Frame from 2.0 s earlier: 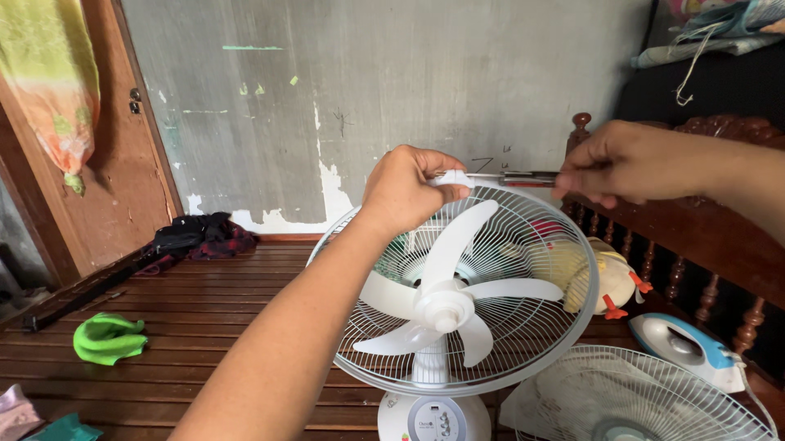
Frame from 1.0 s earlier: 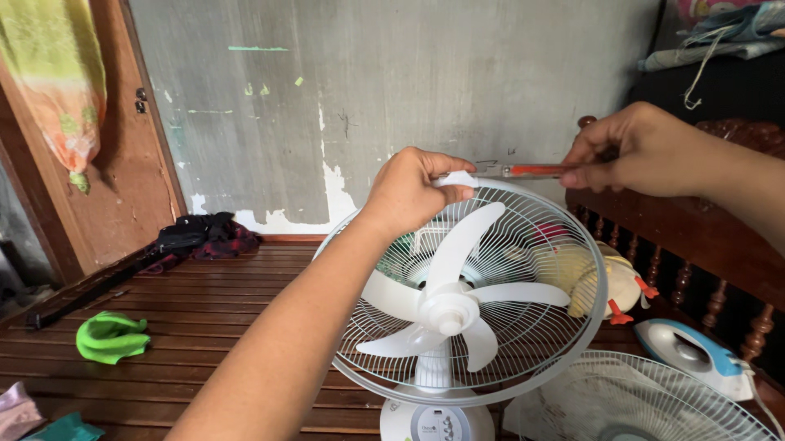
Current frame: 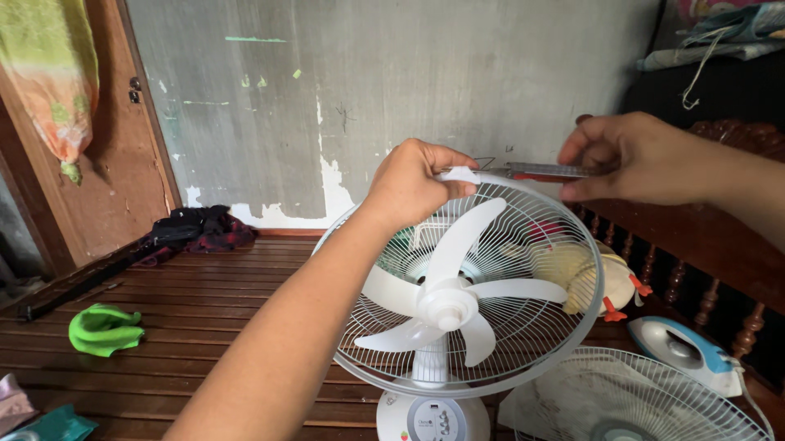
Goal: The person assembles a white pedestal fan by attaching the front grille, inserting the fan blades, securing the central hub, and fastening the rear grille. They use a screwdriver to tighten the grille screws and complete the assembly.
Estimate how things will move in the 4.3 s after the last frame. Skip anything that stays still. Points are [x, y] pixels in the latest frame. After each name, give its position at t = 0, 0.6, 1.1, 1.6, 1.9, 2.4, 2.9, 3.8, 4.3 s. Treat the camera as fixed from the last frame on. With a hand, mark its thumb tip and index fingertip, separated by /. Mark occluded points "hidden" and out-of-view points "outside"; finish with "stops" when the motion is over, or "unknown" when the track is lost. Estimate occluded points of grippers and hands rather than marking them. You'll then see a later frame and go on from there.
metal multi-tool screwdriver with red handles: [562, 172] [597, 190] [559, 165] [551, 162] [566, 168] [597, 204] [542, 186] [563, 222] [579, 190]
white plastic fan rim ring: [456, 284] [456, 284] [456, 286] [454, 283] [453, 286] [453, 271] [490, 264] [492, 265] [496, 273]
left hand: [472, 192]/[475, 167] [472, 191]/[474, 168] [471, 192]/[474, 169] [468, 188]/[472, 168] [468, 190]/[472, 169] [471, 193]/[475, 169] [471, 205]/[475, 182] [485, 208]/[486, 183] [483, 199]/[469, 179]
right hand: [564, 187]/[567, 174] [558, 176]/[565, 200] [551, 185]/[563, 160] [598, 177]/[556, 149] [565, 190]/[551, 145] [640, 227]/[587, 196] [610, 213]/[573, 171] [624, 243]/[611, 207] [625, 208]/[629, 156]

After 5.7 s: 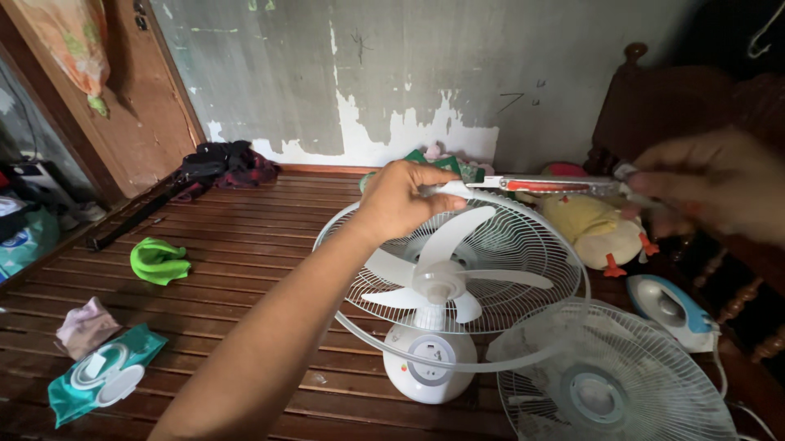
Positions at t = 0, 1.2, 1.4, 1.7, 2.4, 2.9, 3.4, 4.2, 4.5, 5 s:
metal multi-tool screwdriver with red handles: [577, 186] [567, 200] [569, 200] [578, 206] [588, 200] [509, 348] outside outside stops
white plastic fan rim ring: [453, 281] [453, 278] [453, 278] [454, 277] [454, 283] [460, 266] [466, 283] [469, 243] [480, 237] [457, 231]
left hand: [463, 209]/[457, 181] [461, 210]/[458, 190] [461, 210]/[460, 190] [461, 209]/[461, 191] [462, 208]/[461, 187] [458, 206]/[456, 176] [452, 230]/[434, 185] [370, 326]/[371, 317] [381, 320]/[382, 317] [380, 323]/[380, 321]
right hand: [633, 194]/[631, 196] [612, 219]/[623, 210] [614, 237]/[620, 195] [621, 224]/[629, 217] [600, 177]/[598, 222] [618, 250]/[618, 252] outside [517, 342]/[545, 332] [524, 330]/[527, 332] [526, 324]/[526, 324]

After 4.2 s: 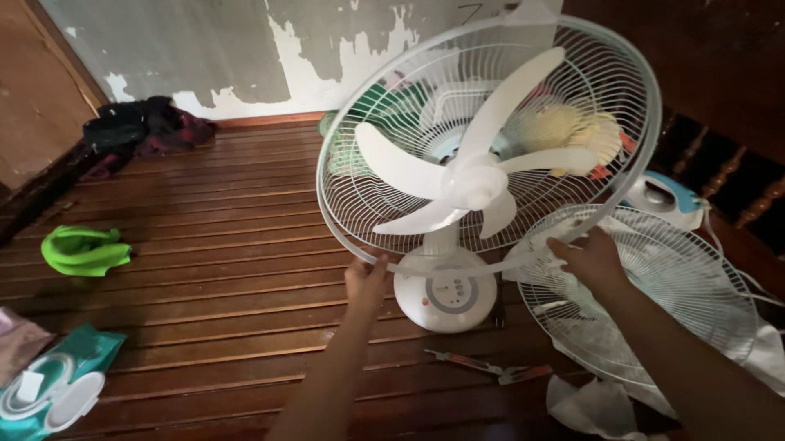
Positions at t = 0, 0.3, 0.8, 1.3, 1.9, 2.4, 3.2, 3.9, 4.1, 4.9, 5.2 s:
white plastic fan rim ring: [488, 145] [495, 134] [496, 130] [502, 132] [501, 133] [494, 148] [511, 153] [541, 174] [531, 165] [518, 146] [522, 145]
left hand: [386, 260]/[384, 250] [395, 253]/[395, 249] [396, 255]/[394, 254] [401, 256]/[400, 256] [399, 256]/[398, 255] [399, 253]/[397, 255] [395, 257]/[394, 257] [322, 180]/[324, 162] [310, 157]/[304, 134] [317, 156]/[313, 139] [324, 157]/[323, 144]
right hand: [554, 242]/[577, 228] [555, 231]/[554, 235] [557, 224]/[554, 226] [558, 226]/[558, 226] [557, 224]/[560, 222] [593, 195]/[594, 192] [587, 186]/[589, 207] [659, 162]/[694, 134] [699, 115]/[706, 77] [687, 84]/[684, 66] [685, 90]/[683, 66]

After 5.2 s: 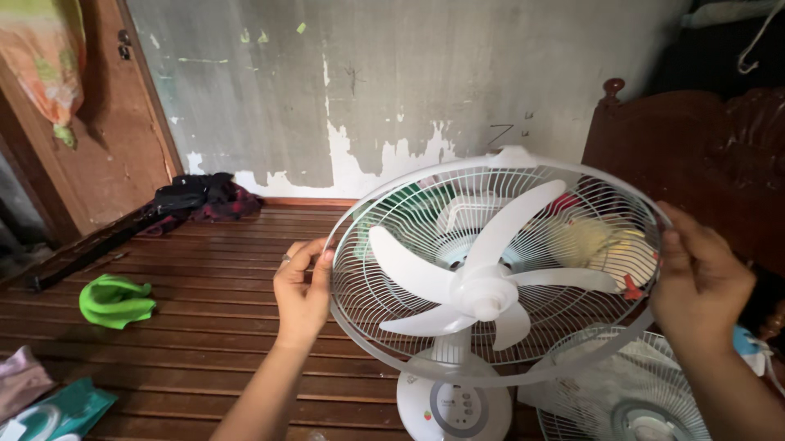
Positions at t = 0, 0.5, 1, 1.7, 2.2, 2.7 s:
white plastic fan rim ring: [497, 272] [497, 267] [495, 254] [480, 271] [543, 327] [543, 327]
round wire front fan grille: [638, 404] [638, 404] [638, 404] outside outside hidden
left hand: [331, 253]/[332, 241] [340, 262]/[334, 247] [356, 303]/[349, 296] [389, 360]/[362, 345] outside [738, 371]/[748, 380]
right hand: [667, 232]/[663, 210] [665, 230]/[662, 209] [659, 275]/[689, 242] outside outside outside

